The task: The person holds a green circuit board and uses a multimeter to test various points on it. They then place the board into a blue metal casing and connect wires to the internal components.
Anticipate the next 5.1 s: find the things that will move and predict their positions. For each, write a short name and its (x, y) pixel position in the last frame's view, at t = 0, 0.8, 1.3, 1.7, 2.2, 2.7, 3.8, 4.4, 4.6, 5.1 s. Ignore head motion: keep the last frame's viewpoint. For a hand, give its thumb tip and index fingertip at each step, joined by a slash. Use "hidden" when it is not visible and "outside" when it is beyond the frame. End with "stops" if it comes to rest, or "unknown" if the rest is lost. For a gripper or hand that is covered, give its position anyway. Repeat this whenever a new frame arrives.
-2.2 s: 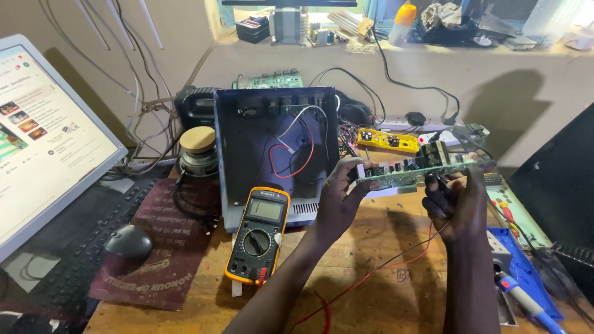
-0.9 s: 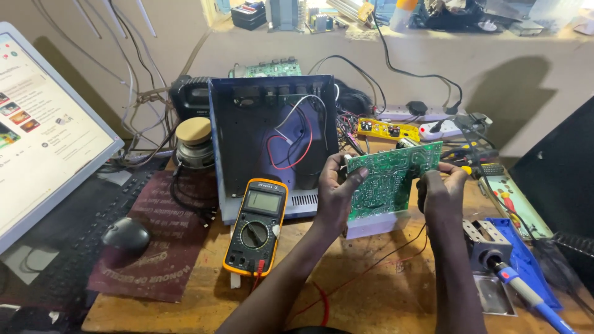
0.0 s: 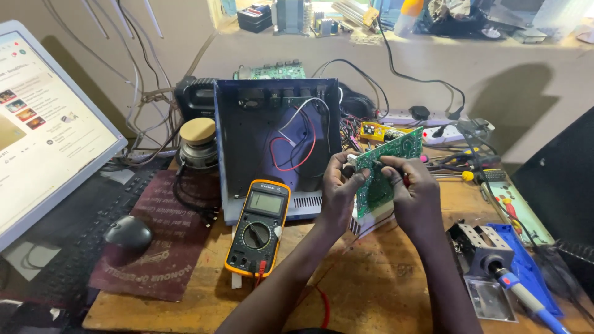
red test lead with clip: hidden hidden (404, 188) (416, 186) (402, 172) (382, 176) hidden (377, 185) stops
black test lead with clip: (379, 170) (386, 177) (386, 177) (383, 176) (384, 198) (385, 200) hidden (372, 215) (383, 210) (381, 167)
right hand: (382, 167)/(379, 157) (385, 173)/(384, 154) (387, 172)/(391, 158) (394, 172)/(406, 154) (396, 190)/(399, 169) (374, 186)/(375, 172) (373, 191)/(377, 179) (363, 225)/(374, 219) (381, 219)/(392, 223) (405, 171)/(401, 157)

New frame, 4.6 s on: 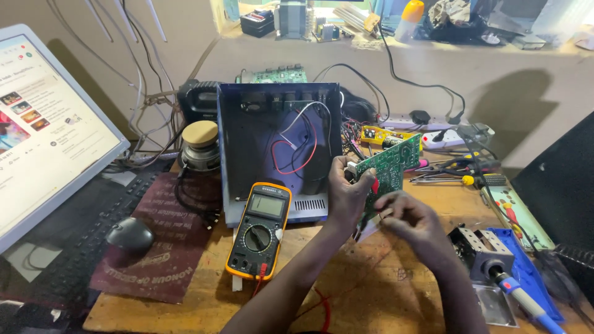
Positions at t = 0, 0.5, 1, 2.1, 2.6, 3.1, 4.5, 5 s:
green circuit board with aluminium heatsink: (385, 178) (385, 180) (390, 174) (394, 172) (393, 172) (394, 170) (365, 187) (362, 187)
red test lead with clip: (375, 186) (377, 188) hidden (390, 219) (389, 218) (389, 217) (408, 184) hidden
black test lead with clip: (383, 212) (382, 170) (391, 188) (397, 199) (396, 201) (397, 201) (405, 199) hidden
left hand: (371, 170)/(357, 166) (374, 172)/(361, 167) (387, 183)/(370, 176) (387, 196)/(370, 187) (384, 193)/(368, 185) (384, 192)/(367, 185) (352, 176)/(349, 164) (345, 176)/(342, 160)
right hand: (382, 221)/(392, 225) (405, 173)/(401, 160) (396, 183)/(392, 174) (404, 191)/(396, 187) (399, 193)/(396, 187) (400, 192)/(398, 185) (406, 186)/(400, 199) (389, 200)/(392, 194)

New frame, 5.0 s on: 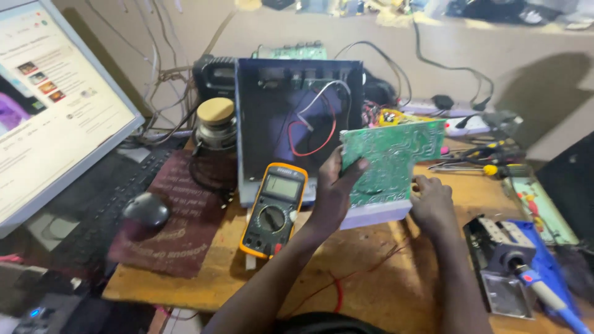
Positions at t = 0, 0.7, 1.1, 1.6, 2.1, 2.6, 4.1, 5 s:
green circuit board with aluminium heatsink: (383, 173) (412, 210) (411, 177) (399, 175) (401, 175) (399, 174) (392, 179) (399, 176)
left hand: (367, 160)/(363, 143) (379, 237)/(392, 180) (365, 192)/(365, 143) (348, 173)/(369, 136) (338, 170)/(372, 141) (350, 176)/(369, 145) (341, 169)/(357, 147) (340, 164)/(364, 149)
right hand: (406, 188)/(409, 182) (418, 174)/(398, 181) (450, 131)/(429, 130) (423, 134)/(414, 136) (453, 131)/(434, 124) (459, 133)/(450, 127) (446, 144)/(436, 133) (442, 127)/(424, 129)

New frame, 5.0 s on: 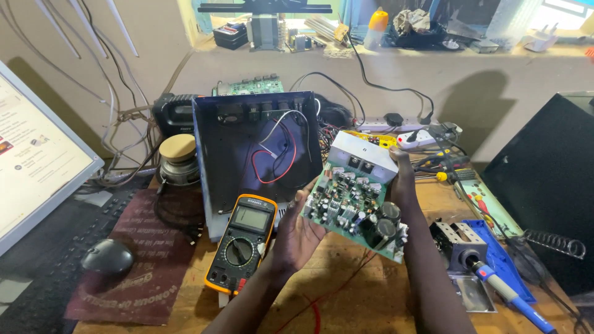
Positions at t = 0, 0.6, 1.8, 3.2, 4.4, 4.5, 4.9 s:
green circuit board with aluminium heatsink: (356, 195) (360, 195) (363, 194) (359, 201) (394, 172) (396, 174) (411, 176)
left hand: (299, 190)/(322, 173) (303, 195)/(327, 172) (304, 207)/(326, 175) (308, 217)/(330, 181) (381, 188)/(372, 177) (384, 184)/(375, 175) (379, 186)/(373, 175)
right hand: (387, 147)/(373, 149) (377, 154)/(374, 157) (379, 153)/(374, 156) (399, 176)/(367, 191) (400, 148)/(412, 152) (405, 149)/(413, 151) (381, 165)/(378, 157)

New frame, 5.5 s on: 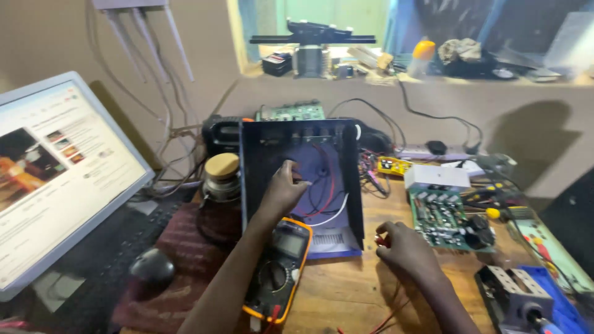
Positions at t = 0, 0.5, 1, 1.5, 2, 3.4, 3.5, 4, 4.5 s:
orange and black multimeter: (279, 270) (279, 270) (279, 270) (277, 262) (200, 230) (177, 238) (189, 241) (214, 242) (214, 242)
blue metal casing: (302, 187) (302, 187) (302, 187) (302, 187) (302, 187) (313, 214) (318, 215) (338, 223) (353, 232)
white wire with connector: (327, 221) (320, 209) (302, 182) (320, 248) (321, 289) stops
light green circuit board with ports: (291, 113) (291, 113) (291, 113) (291, 113) (291, 113) (291, 113) (291, 113) (265, 166) (276, 174)
left hand: (309, 183)/(299, 168) (293, 184)/(295, 184) (292, 188)/(292, 180) (289, 173)/(293, 169) (225, 187)/(232, 168) (206, 189)/(218, 185) (217, 195)/(222, 191) (244, 191)/(228, 193) (258, 181)/(239, 180)
right hand: (381, 248)/(379, 235) (375, 230)/(371, 221) (313, 223)/(319, 211) (287, 231)/(294, 215) (230, 193)/(239, 175) (335, 140)/(337, 146) (343, 140)/(349, 145) (380, 147)/(374, 149) (391, 163)/(385, 157)

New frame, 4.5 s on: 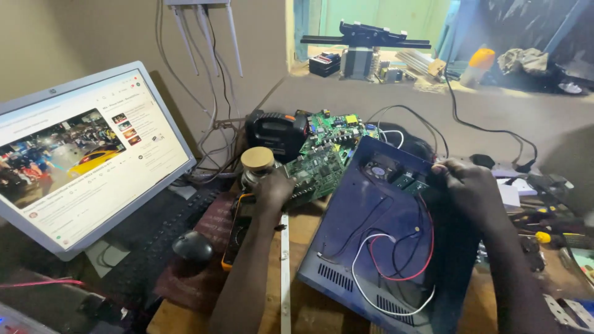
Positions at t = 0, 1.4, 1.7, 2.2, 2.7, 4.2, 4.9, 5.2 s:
blue metal casing: (392, 237) (390, 234) (386, 223) (371, 197) (371, 165) (393, 162) stops
light green circuit board with ports: (316, 173) (357, 115) (362, 112) stops
left hand: (297, 177)/(278, 174) (339, 116)/(325, 104) (328, 150)/(347, 172) (315, 165)/(329, 142) (335, 115)/(344, 105) (346, 163)/(329, 127) stops
right hand: (441, 171)/(433, 166) (430, 164)/(423, 166) (445, 156)/(439, 160) (435, 178)/(429, 185) (405, 193)/(406, 194) (383, 222)/(385, 216) (383, 224)/(382, 218) (382, 231)/(384, 245)

